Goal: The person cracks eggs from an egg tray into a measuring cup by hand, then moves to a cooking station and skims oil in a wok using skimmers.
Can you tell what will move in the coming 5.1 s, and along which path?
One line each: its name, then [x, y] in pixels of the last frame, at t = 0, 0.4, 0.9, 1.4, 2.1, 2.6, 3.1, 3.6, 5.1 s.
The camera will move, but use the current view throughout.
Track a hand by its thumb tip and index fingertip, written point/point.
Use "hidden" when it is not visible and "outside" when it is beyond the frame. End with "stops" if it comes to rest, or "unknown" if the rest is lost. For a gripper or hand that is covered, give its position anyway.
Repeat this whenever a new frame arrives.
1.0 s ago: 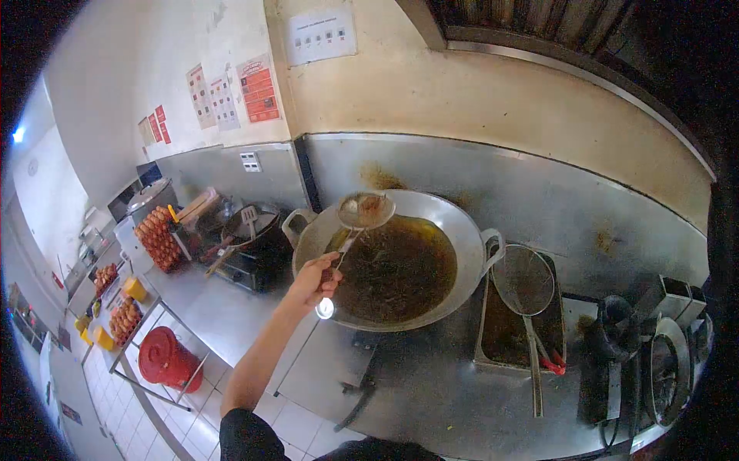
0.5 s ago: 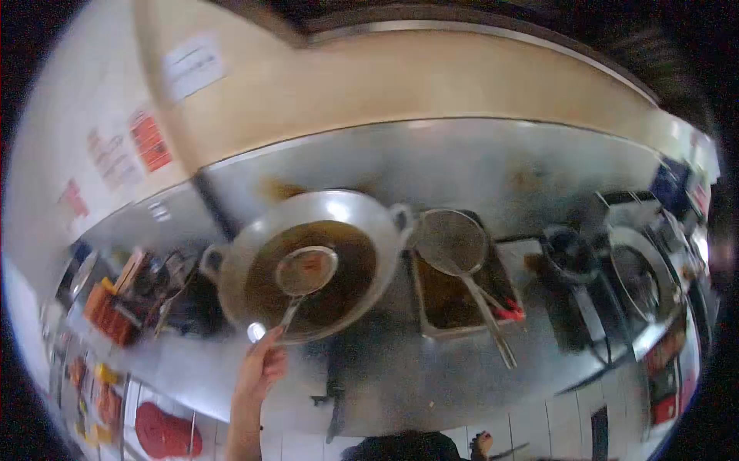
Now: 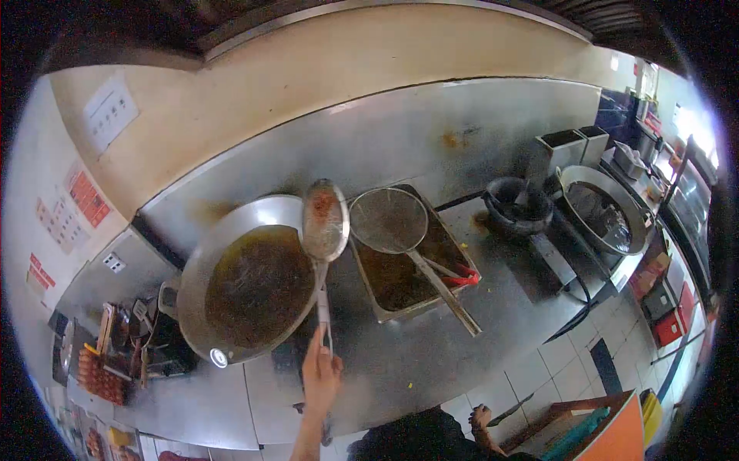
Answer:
small round metal mesh skimmer: [324, 226] [397, 272] [380, 277] [179, 282] [233, 303] [273, 273] [233, 267] [207, 283] [400, 269]
left hand: [324, 349]/[322, 329] [378, 356]/[375, 338] [363, 362]/[360, 341] [179, 341]/[175, 326] [206, 350]/[215, 339] [252, 309]/[254, 316] [232, 289]/[232, 294] [207, 325]/[211, 325] [381, 354]/[377, 344]
right hand: [480, 402]/[473, 409] [487, 411]/[480, 417] [481, 396]/[479, 400] [468, 389]/[466, 394] [460, 401]/[460, 407] [460, 395]/[460, 402] [460, 387]/[461, 394] [456, 381]/[457, 387] [490, 405]/[483, 411]

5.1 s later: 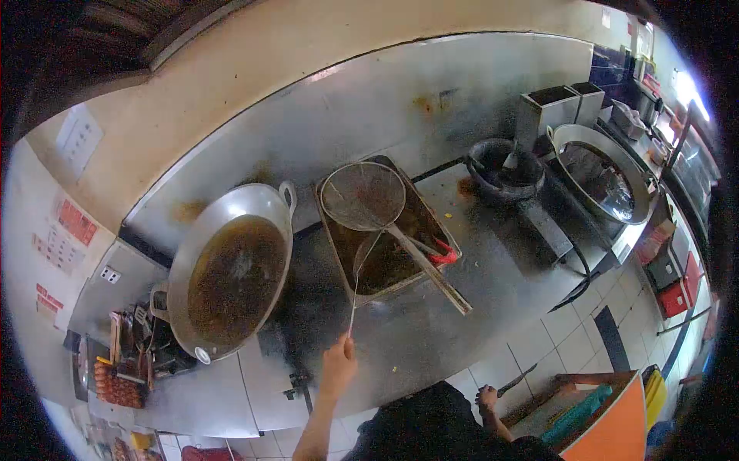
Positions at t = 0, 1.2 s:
small round metal mesh skimmer: [366, 252] [346, 216]
left hand: [352, 343]/[349, 332] [397, 311]/[395, 294]
right hand: [486, 383]/[480, 388] [466, 365]/[466, 371]

